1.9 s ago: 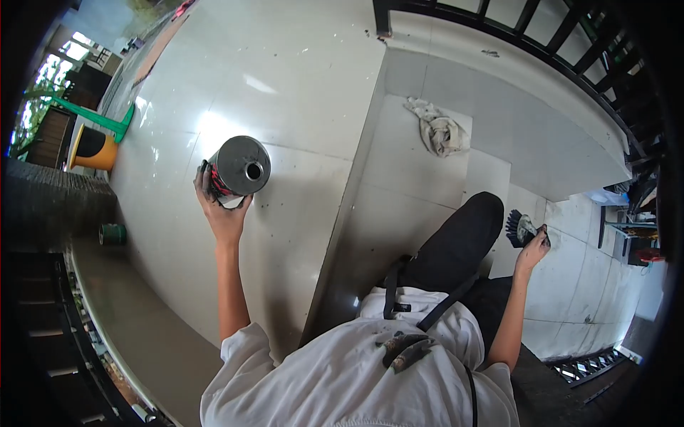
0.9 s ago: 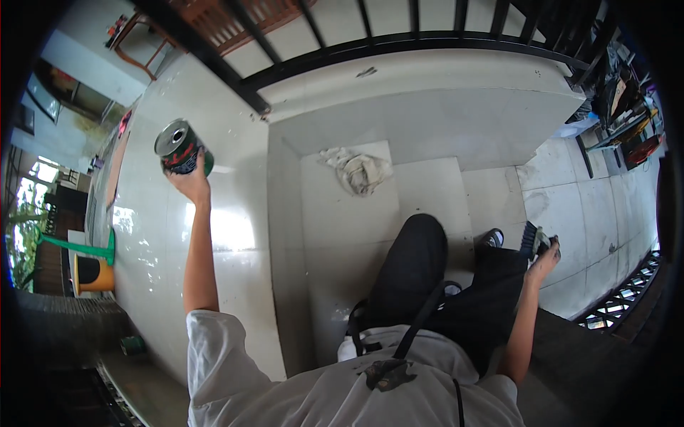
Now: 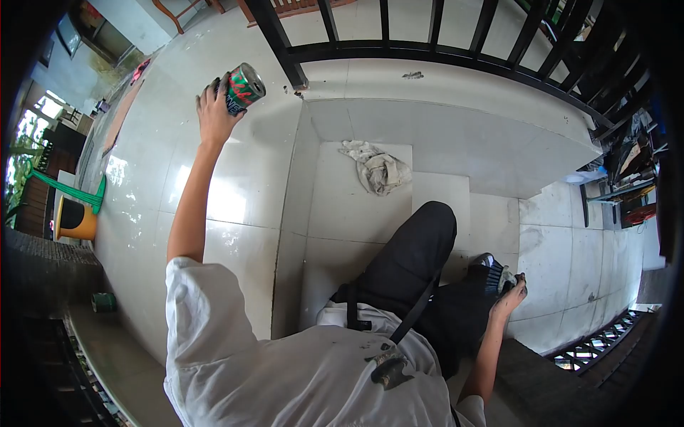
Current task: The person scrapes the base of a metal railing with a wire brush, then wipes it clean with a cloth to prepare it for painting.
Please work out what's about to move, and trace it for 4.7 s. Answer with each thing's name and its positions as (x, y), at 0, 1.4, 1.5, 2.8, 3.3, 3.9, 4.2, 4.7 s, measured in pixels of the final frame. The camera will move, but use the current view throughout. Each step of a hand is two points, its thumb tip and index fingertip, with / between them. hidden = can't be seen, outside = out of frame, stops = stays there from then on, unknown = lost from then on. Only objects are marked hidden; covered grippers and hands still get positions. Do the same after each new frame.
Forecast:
green metal can: (238, 90) hidden hidden (257, 72) (255, 73) (256, 74) (223, 88) (196, 139)
scrub brush with dark blue bristles: (501, 282) (487, 272) (487, 271) (477, 259) (475, 258) (472, 257) (439, 230) (258, 141)
right hand: (524, 279)/(520, 274) (510, 273)/(509, 269) (510, 271)/(508, 268) (499, 260)/(494, 258) (492, 259)/(491, 256) (490, 258)/(490, 254) (464, 218)/(456, 222) (252, 140)/(272, 134)

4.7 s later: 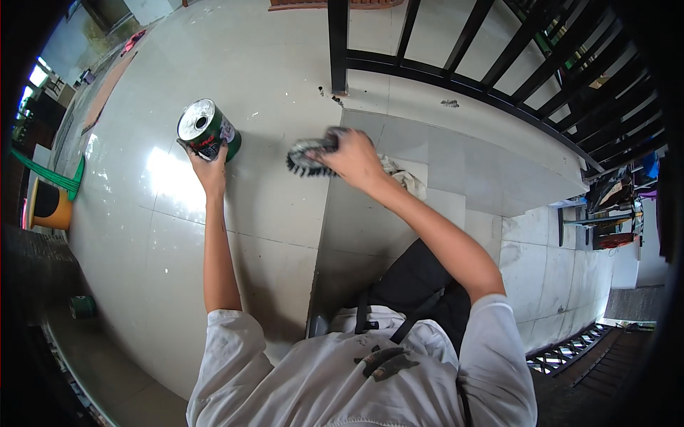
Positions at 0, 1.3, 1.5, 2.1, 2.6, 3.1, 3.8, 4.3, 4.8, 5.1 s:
scrub brush with dark blue bristles: (316, 155) (319, 108) (315, 110) (310, 108) (313, 111) (308, 92) (314, 89) (317, 79) (311, 96) (310, 93)
dirty off-white cloth: (403, 177) (384, 179) (369, 233) (270, 270) (275, 286) (392, 254) (374, 235) (378, 241) stops
left hand: (226, 140)/(196, 136) (412, 194)/(411, 173) (400, 215)/(393, 204) (298, 274)/(285, 251) (292, 286)/(288, 263) (419, 243)/(416, 240) (415, 240)/(410, 241) (421, 252)/(416, 254) stops
right hand: (311, 153)/(332, 149) (300, 85)/(315, 80) (298, 84)/(312, 82) (296, 91)/(306, 90) (299, 90)/(312, 89) (297, 91)/(314, 80) (314, 77)/(313, 68) (321, 73)/(320, 55) (322, 86)/(317, 73) (320, 90)/(314, 73)

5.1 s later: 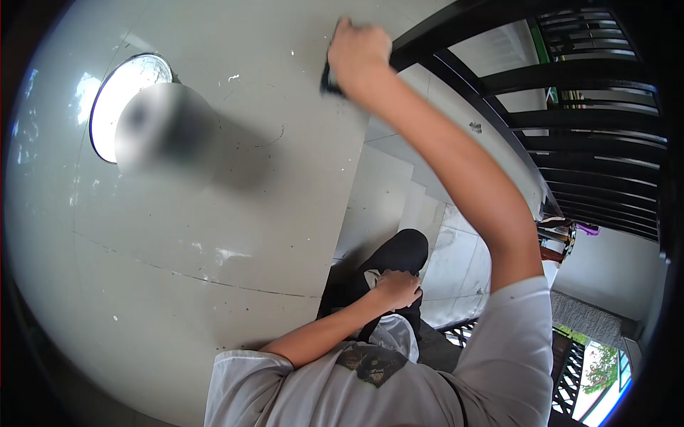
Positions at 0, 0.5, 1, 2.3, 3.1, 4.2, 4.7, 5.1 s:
scrub brush with dark blue bristles: (335, 66) (333, 70) (333, 72) (320, 35) (326, 66) (320, 85) (347, 41) (358, 34)
left hand: (419, 291)/(409, 288) (416, 292)/(407, 289) (419, 283)/(410, 280) (415, 266)/(408, 262) (417, 265)/(410, 259) (421, 256)/(414, 261) (421, 261)/(414, 260) (421, 256)/(415, 254)
right hand: (353, 68)/(352, 38) (349, 65)/(350, 48) (351, 62)/(352, 45) (303, 35)/(318, 18) (310, 83)/(324, 53) (292, 111)/(306, 79) (327, 28)/(343, 8) (335, 32)/(357, 17)

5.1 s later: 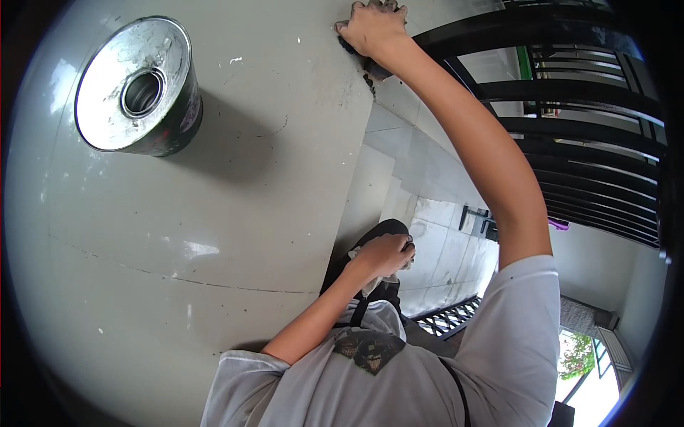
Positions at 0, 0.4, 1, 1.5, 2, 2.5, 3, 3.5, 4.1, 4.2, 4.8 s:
scrub brush with dark blue bristles: (363, 29) (375, 26) (368, 34) (366, 34) (366, 34) (372, 31) (350, 51) (357, 31) (336, 51) (355, 45) (331, 75)
right hand: (342, 24)/(364, 11) (350, 30)/(365, 17) (344, 29)/(366, 20) (343, 33)/(367, 20) (343, 35)/(366, 21) (345, 29)/(370, 19) (312, 66)/(333, 40) (334, 26)/(354, 14) (301, 77)/(316, 39) (315, 59)/(335, 30) (300, 103)/(314, 69)

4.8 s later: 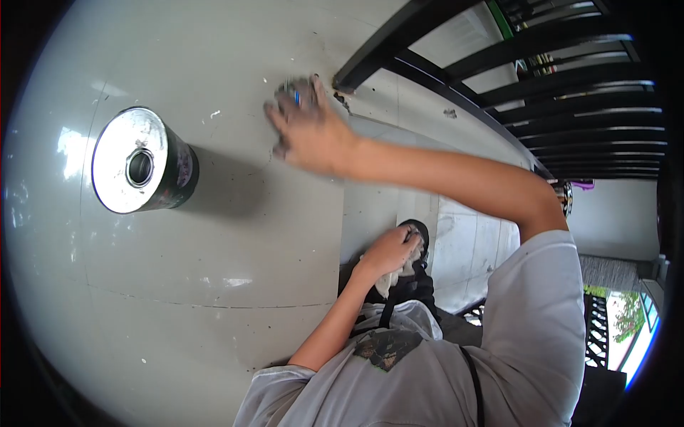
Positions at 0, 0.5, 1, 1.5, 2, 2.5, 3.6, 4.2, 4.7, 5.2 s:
scrub brush with dark blue bristles: (297, 104) (304, 82) (298, 123) (302, 139) (337, 121) (566, 219) (480, 246) (471, 244) (481, 263) (477, 259)
dirty off-white cloth: (394, 272) (396, 274) (393, 270) (384, 275) (383, 237) (300, 187) (303, 145) (299, 257) (282, 38) (292, 74)
left hand: (421, 239)/(416, 241) (419, 240)/(413, 242) (417, 234)/(406, 243) (430, 262)/(414, 247) (400, 217)/(393, 211) (348, 213)/(323, 185) (326, 157)/(322, 130) (338, 273)/(326, 254) (318, 59)/(305, 47) (324, 107)/(310, 99)
right hand: (277, 136)/(280, 103) (283, 115)/(285, 80) (284, 174)/(281, 145) (276, 196)/(263, 165) (317, 140)/(317, 106) (570, 220)/(583, 209) (488, 250)/(490, 243) (479, 248)/(477, 240) (486, 266)/(485, 257) (478, 262)/(478, 254)

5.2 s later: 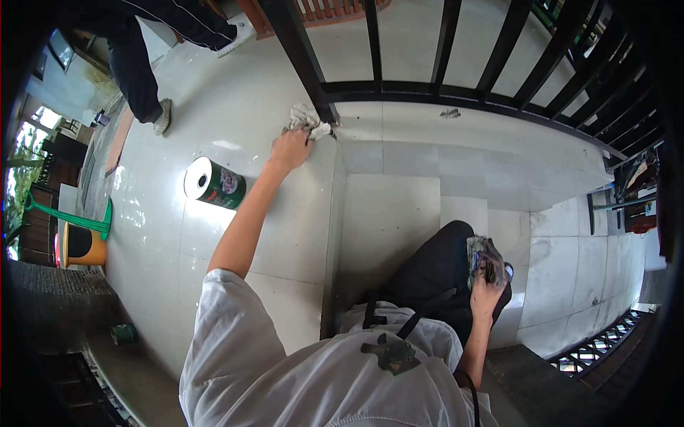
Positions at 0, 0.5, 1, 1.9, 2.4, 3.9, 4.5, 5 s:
green metal can: (215, 183) (215, 183) (215, 183) (215, 183) (215, 183) (215, 183) (268, 137) (279, 132)
scrub brush with dark blue bristles: (482, 263) (469, 260) (429, 230) (289, 125) (311, 148) (477, 263) (485, 277) (480, 279)
dirty off-white cloth: (307, 123) (305, 117) (365, 196) (410, 251) (411, 252) (270, 263) stops
left hand: (309, 141)/(304, 138) (314, 126)/(309, 123) (364, 206)/(354, 199) (412, 254)/(404, 253) (412, 256)/(405, 253) (216, 204)/(181, 197) (280, 161)/(257, 125) (291, 155)/(287, 108)
right hand: (484, 266)/(484, 256) (476, 266)/(474, 254) (442, 230)/(437, 219) (282, 127)/(281, 117) (322, 161)/(304, 140) (474, 278)/(489, 248) (479, 291)/(496, 264) (475, 293)/(492, 268)

